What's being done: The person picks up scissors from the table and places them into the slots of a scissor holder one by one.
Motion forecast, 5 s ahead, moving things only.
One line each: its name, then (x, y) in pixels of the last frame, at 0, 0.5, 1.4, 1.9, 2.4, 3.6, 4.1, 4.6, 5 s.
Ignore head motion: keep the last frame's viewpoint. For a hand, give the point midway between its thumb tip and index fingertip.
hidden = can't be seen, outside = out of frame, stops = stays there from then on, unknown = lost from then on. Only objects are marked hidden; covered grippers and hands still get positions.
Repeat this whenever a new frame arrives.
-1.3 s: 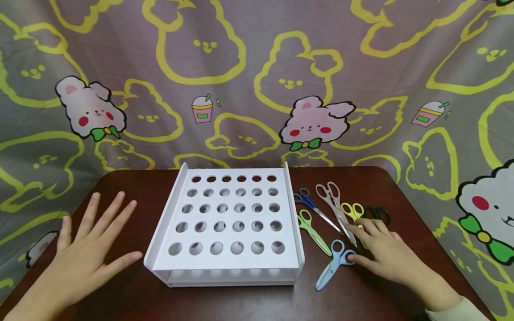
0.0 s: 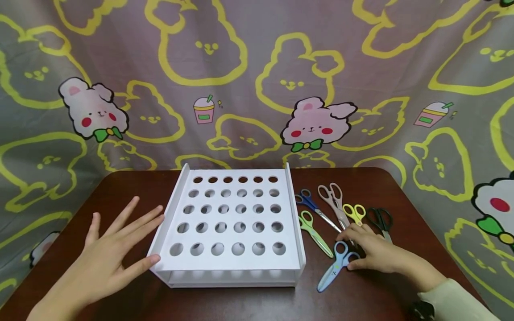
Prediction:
light blue scissors: (338, 263) (339, 263) (335, 249) (334, 246) (336, 237) (341, 209) (334, 200) (307, 200) (285, 196)
right hand: (340, 255) (342, 254) (346, 243) (345, 236) (348, 227) (358, 196) (352, 187) (321, 186) (296, 182)

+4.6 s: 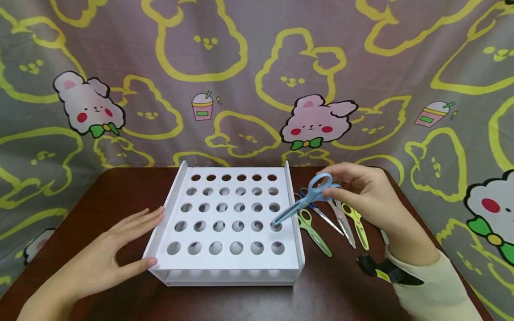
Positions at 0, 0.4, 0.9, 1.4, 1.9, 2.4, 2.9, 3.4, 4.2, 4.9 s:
light blue scissors: (307, 199) (285, 195) (260, 196) (241, 199) (223, 205) (207, 214) (197, 225) (191, 239) (191, 243) (190, 248)
right hand: (321, 185) (296, 180) (267, 183) (243, 183) (221, 189) (201, 201) (188, 216) (181, 236) (184, 241) (187, 250)

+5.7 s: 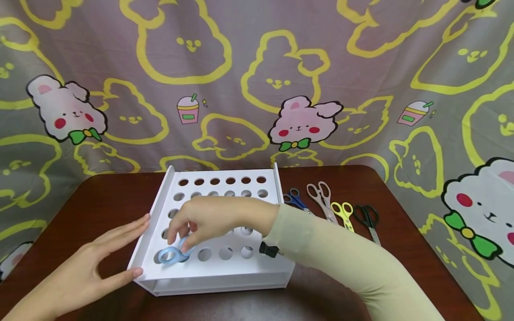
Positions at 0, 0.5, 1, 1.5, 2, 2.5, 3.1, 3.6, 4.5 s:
right hand: (175, 250) (188, 241) (195, 226) (219, 210) (252, 195) (292, 190) (303, 202) (298, 210) (292, 223)

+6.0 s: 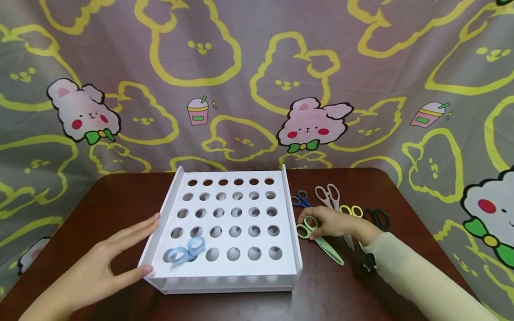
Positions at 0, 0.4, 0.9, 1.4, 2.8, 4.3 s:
light green scissors: (317, 238) (318, 238) (321, 232) (326, 228) (330, 222) (285, 216)
right hand: (304, 233) (306, 233) (308, 224) (315, 219) (325, 213) (283, 208)

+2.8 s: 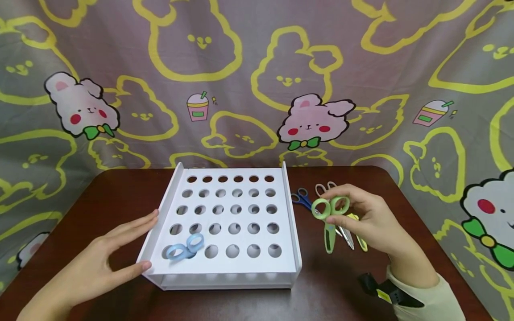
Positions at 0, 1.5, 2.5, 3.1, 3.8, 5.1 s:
light green scissors: (330, 221) (284, 216) (256, 229) (254, 238) (253, 244) (252, 246)
right hand: (325, 211) (283, 207) (252, 222) (249, 236) (250, 247) (250, 248)

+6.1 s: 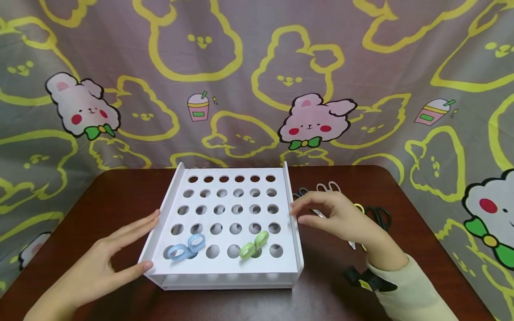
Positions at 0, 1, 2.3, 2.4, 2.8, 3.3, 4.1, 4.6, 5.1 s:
right hand: (296, 217) (350, 203) (345, 212) (345, 212) (346, 213) (346, 208) (351, 204) (351, 203) (350, 199)

